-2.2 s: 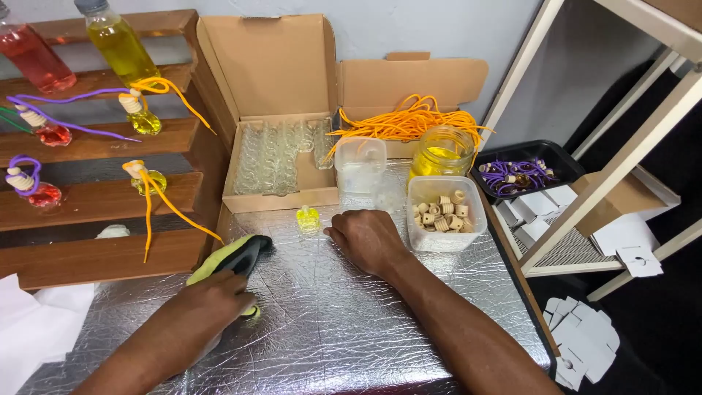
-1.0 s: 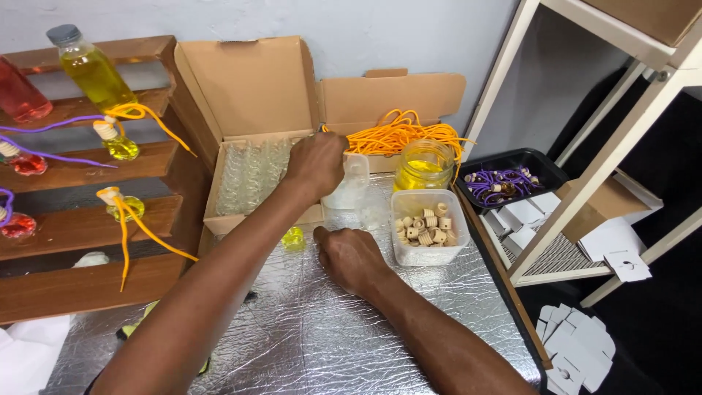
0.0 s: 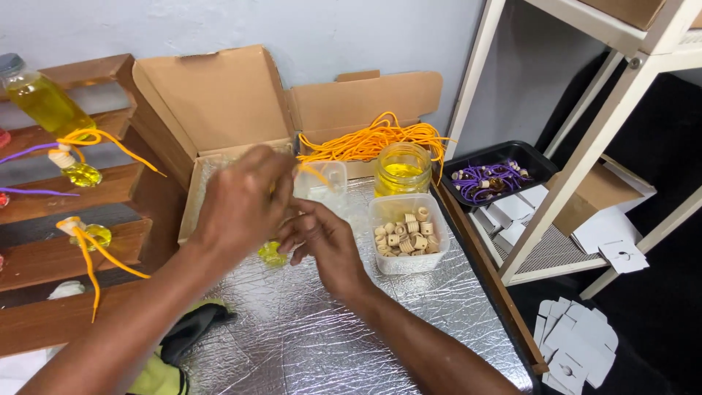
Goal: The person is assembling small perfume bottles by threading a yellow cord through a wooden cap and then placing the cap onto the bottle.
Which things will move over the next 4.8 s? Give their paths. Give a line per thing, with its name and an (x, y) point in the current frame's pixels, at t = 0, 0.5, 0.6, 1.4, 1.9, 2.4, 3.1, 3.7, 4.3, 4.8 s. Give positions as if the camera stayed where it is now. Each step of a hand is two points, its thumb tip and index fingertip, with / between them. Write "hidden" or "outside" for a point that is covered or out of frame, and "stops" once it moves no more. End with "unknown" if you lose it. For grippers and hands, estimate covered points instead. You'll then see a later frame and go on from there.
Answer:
yellow-orange cord: (310, 172) (308, 269) (323, 283) (337, 341) (338, 336) (336, 334) (309, 328) (310, 333) (314, 331) (314, 326)
wooden cap: hidden hidden hidden hidden hidden (313, 279) (259, 262) (264, 259) (267, 258) (263, 254)
left hand: (286, 174)/(293, 169) (308, 320)/(313, 308) (308, 333)/(312, 324) (408, 238)/(414, 239) (411, 239)/(425, 235) (315, 288)/(318, 264) (253, 267)/(263, 253) (263, 270)/(268, 246) (267, 268)/(270, 246) (265, 265)/(261, 245)
right hand: (303, 213)/(288, 202) (315, 207)/(292, 221) (323, 202)/(302, 211) (278, 269)/(270, 264) (284, 262)/(286, 259) (298, 277)/(300, 267) (274, 251)/(276, 252) (269, 271)/(271, 270) (271, 265)/(277, 263) (269, 259)/(260, 248)

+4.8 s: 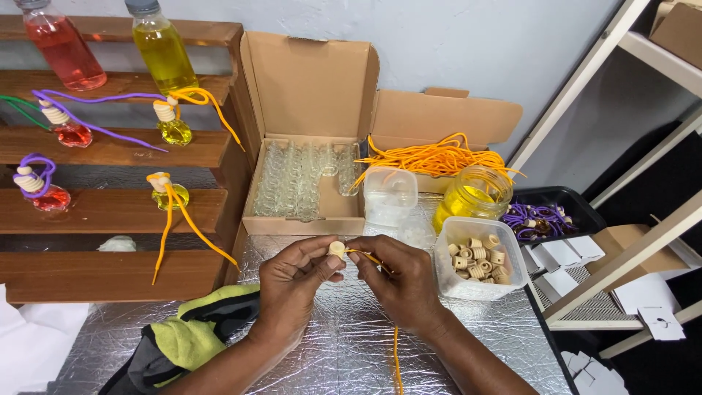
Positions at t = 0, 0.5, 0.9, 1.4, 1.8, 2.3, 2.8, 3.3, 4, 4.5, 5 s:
yellow-orange cord: (396, 335) (390, 333) (393, 330) (384, 319) (370, 317) (370, 318) (376, 323) (391, 295) (375, 279) (384, 286) (373, 278)
wooden cap: (337, 249) (342, 255) (343, 256) (347, 265) (350, 265) (353, 260) (353, 263) (374, 241) (388, 230) stops
left hand: (338, 260)/(335, 239) (345, 268)/(339, 245) (349, 271)/(342, 248) (355, 279)/(335, 246) (357, 277)/(348, 263) (345, 266)/(346, 261) (334, 274)/(342, 269) (306, 276)/(312, 284) (330, 362)/(332, 367) (374, 369)/(377, 365) (343, 344)/(388, 338)
right hand: (355, 256)/(347, 243) (356, 259)/(355, 261) (352, 260)/(347, 260) (353, 262)/(343, 259) (352, 267)/(342, 251) (354, 266)/(354, 254) (350, 272)/(347, 264) (369, 241)/(371, 241) (388, 227)/(380, 225) (389, 232)/(378, 225) (384, 234)/(374, 227)

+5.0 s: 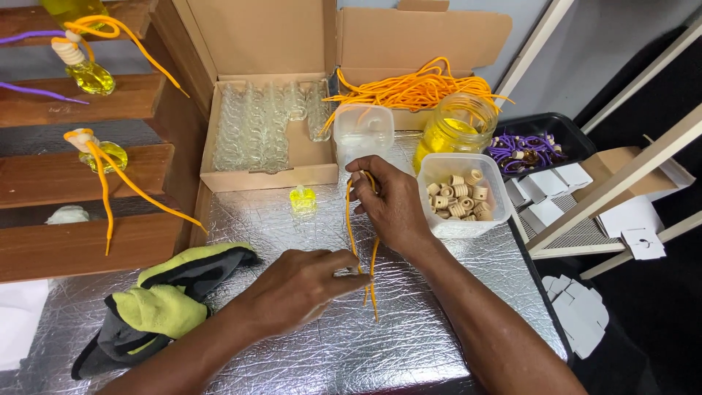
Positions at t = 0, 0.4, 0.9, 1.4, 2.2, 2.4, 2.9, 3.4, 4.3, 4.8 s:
yellow-orange cord: (350, 225) (353, 223) (356, 230) (350, 227) (365, 250) (364, 251) (348, 233) (344, 259) (348, 264) (334, 237)
wooden cap: (358, 176) (355, 177) (355, 177) (357, 175) (354, 179) (349, 182) (348, 180) (335, 197) (323, 211) (340, 191)
left hand: (324, 292)/(368, 282) (338, 294)/(369, 279) (361, 306)/(373, 306) (345, 289)/(377, 285) (383, 327)/(380, 329) (381, 332)/(385, 336) (355, 277)/(365, 276) (309, 211)/(292, 174) (342, 250)/(317, 202) (347, 254)/(338, 273)
right hand: (358, 177)/(347, 171) (356, 176)/(346, 171) (354, 175)/(344, 172) (356, 174)/(347, 171) (350, 178)/(343, 169) (347, 184)/(339, 170) (347, 182)/(339, 173) (332, 205)/(328, 190) (317, 221)/(310, 201) (338, 194)/(335, 182)

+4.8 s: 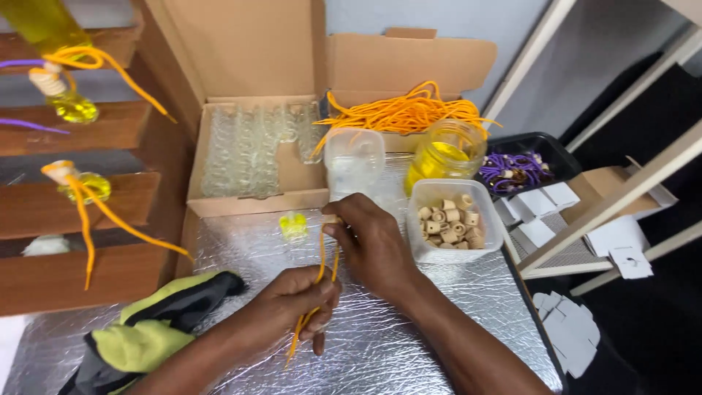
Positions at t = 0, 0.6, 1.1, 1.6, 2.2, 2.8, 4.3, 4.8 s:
yellow-orange cord: (324, 269) (317, 250) (322, 249) (328, 247) (331, 242) (331, 242) (329, 246) (320, 256)
left hand: (338, 286)/(328, 305) (300, 250)/(278, 266) (314, 253)/(281, 284) (293, 239)/(302, 262) (295, 245)/(310, 263) (305, 249)/(315, 249) (303, 256)/(309, 249) (296, 252)/(297, 249)
right hand: (328, 224)/(324, 211) (335, 232)/(330, 217) (312, 253)/(287, 235) (304, 251)/(293, 242) (310, 243)/(299, 239) (313, 245)/(306, 245) (313, 254)/(299, 251) (299, 266)/(293, 240)

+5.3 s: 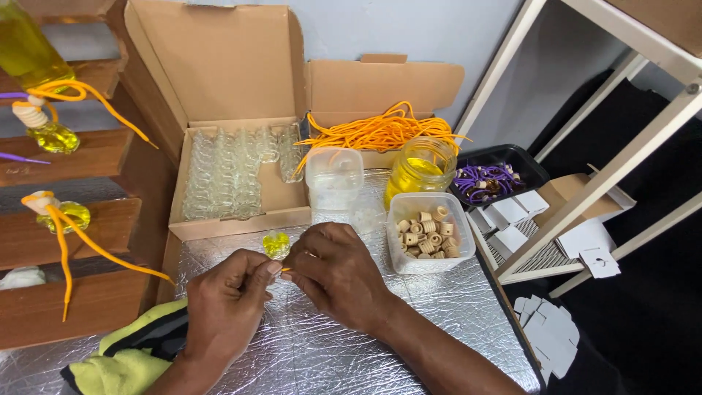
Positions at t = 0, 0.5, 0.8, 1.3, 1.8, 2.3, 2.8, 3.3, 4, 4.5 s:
yellow-orange cord: (285, 270) (315, 272) (312, 273) hidden hidden hidden hidden hidden hidden hidden
left hand: (277, 266)/(269, 278) (268, 267)/(267, 271) (269, 267)/(270, 270) (307, 273)/(301, 259) (404, 220)/(409, 221) (404, 234)/(410, 225) (405, 236)/(406, 221) (404, 238)/(409, 228) (401, 203)/(431, 213) (421, 216)/(445, 213)
right hand: (281, 271)/(287, 271) (281, 273)/(280, 274) (283, 272)/(281, 271) (292, 267)/(287, 263) (280, 296)/(282, 288) (286, 301)/(281, 280) (285, 294)/(289, 286) (289, 297)/(282, 276) (291, 292)/(302, 297) (293, 294)/(302, 301)

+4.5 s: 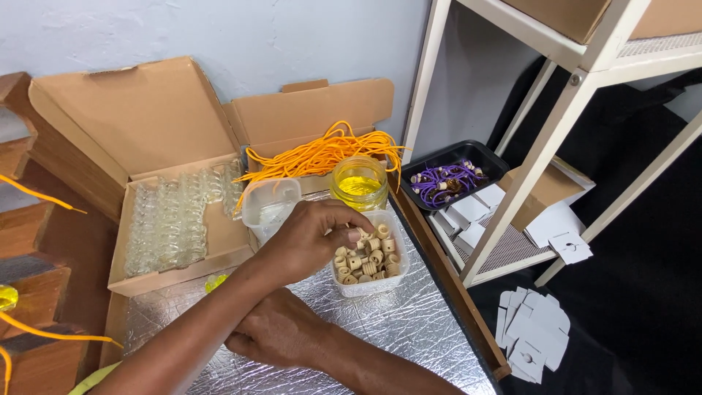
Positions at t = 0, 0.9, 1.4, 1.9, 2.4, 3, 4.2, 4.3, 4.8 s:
left hand: (352, 236)/(374, 230) (331, 248)/(355, 251) (345, 255)/(340, 265) (344, 243)/(364, 234) (347, 264)/(355, 256) (340, 280)/(361, 267) (342, 277)/(352, 262) stops
right hand: (235, 334)/(245, 339) (237, 336)/(247, 335) (237, 335)/(250, 333) (237, 337)/(244, 333) (237, 336)/(244, 333) (237, 338)/(238, 330) (239, 337)/(233, 328) (240, 337)/(237, 331) (240, 337)/(231, 326)

